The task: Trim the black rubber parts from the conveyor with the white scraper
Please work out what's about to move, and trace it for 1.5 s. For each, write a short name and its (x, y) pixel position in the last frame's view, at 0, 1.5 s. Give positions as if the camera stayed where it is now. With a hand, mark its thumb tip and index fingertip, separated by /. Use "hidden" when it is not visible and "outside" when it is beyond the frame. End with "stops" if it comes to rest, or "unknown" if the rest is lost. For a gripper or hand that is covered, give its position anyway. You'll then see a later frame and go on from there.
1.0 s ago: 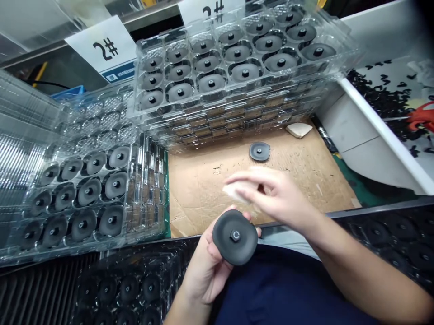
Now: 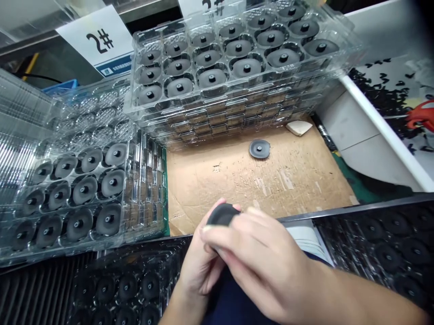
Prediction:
right hand: (236, 241)/(213, 231) (247, 226)/(221, 222)

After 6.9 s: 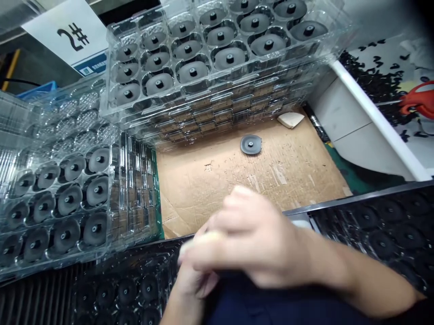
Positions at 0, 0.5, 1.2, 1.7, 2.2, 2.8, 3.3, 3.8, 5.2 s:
black rubber oval part: (218, 226) (216, 219) (215, 228) (218, 219) (220, 209) (197, 195) (199, 219) (202, 251) (223, 237)
white triangular scraper: (197, 242) (248, 233) (215, 244) (206, 230) (225, 166) (227, 188) (154, 219) (181, 254) (239, 232)
right hand: (217, 241)/(197, 247) (242, 224)/(234, 223) (213, 245)/(194, 243) (228, 244)/(205, 244) (233, 167)/(215, 165) (235, 188)/(224, 182) (160, 224)/(154, 222) (197, 272)/(174, 258) (249, 233)/(228, 228)

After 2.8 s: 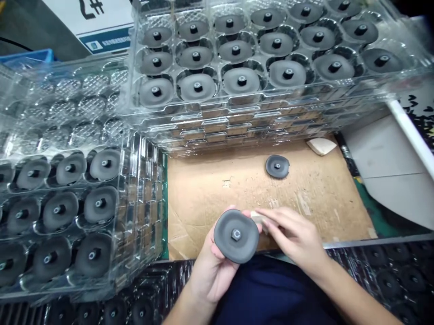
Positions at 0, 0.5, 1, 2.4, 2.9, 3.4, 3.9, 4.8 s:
black rubber oval part: (236, 236) (244, 274) outside (281, 310) outside (258, 298) (252, 296) (251, 294)
white triangular scraper: (258, 219) (202, 291) outside (311, 313) (283, 251) outside outside hidden
right hand: (267, 221)/(254, 211) (217, 308)/(198, 289) unknown

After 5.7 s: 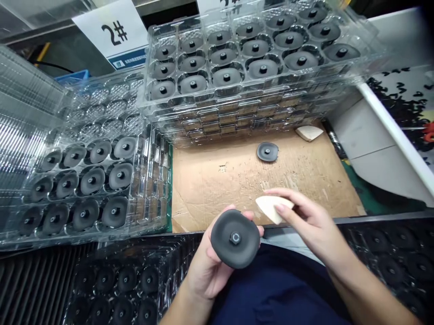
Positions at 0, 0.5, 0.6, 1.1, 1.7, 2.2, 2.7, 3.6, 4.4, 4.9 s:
black rubber oval part: (235, 238) (228, 235) (227, 234) (221, 231) (222, 231) (233, 234) (227, 229) (217, 221) (216, 220) (236, 228)
white triangular scraper: (273, 207) (206, 261) (238, 220) (242, 212) (225, 255) (254, 222) (217, 243) (259, 223) (215, 241) (261, 221)
right hand: (273, 208)/(263, 198) (237, 262)/(213, 261) (244, 225)/(221, 230) (248, 211)/(238, 210) (223, 252)/(203, 247) (262, 229)/(242, 225) (241, 245)/(217, 251) (254, 219)/(239, 215) (222, 242)/(202, 235) (263, 223)/(243, 213)

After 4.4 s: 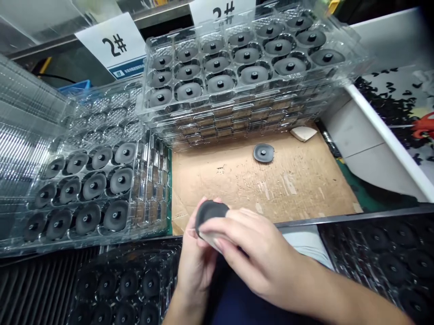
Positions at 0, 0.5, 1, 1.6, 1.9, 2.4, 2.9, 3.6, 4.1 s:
black rubber oval part: (212, 219) (232, 227) (236, 240) (215, 232) (234, 230) (253, 275) (286, 287) (292, 265) (295, 260)
white triangular scraper: (212, 240) (256, 220) (246, 202) (238, 190) stops
left hand: (218, 228)/(208, 200) (229, 232)/(224, 198) (230, 235)/(231, 208) (195, 232)/(218, 203) (249, 243)/(202, 213) (273, 306)/(217, 213) outside/(250, 222) (289, 270)/(308, 297) (287, 266)/(321, 302)
right hand: (215, 239)/(197, 233) (255, 220)/(237, 211) (230, 210)/(210, 215) (248, 205)/(239, 196) (265, 216)/(260, 201) (268, 288)/(255, 271) (304, 306)/(297, 295) (315, 271)/(317, 269) (313, 263)/(325, 271)

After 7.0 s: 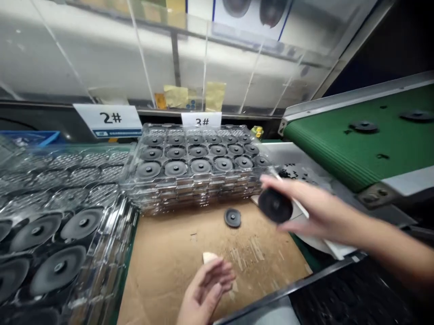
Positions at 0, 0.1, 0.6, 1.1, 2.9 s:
white triangular scraper: (210, 258) (210, 258) (210, 258) (199, 287) (228, 284)
black rubber oval part: (275, 205) (235, 278) (182, 314) (170, 315) outside
left hand: (218, 283)/(221, 264) (213, 302)/(217, 252) (162, 324)/(182, 279) outside/(167, 287) outside/(232, 301)
right hand: (276, 220)/(263, 177) (242, 314)/(223, 244) (199, 314)/(198, 262) (198, 292)/(190, 287) (247, 303)/(229, 298)

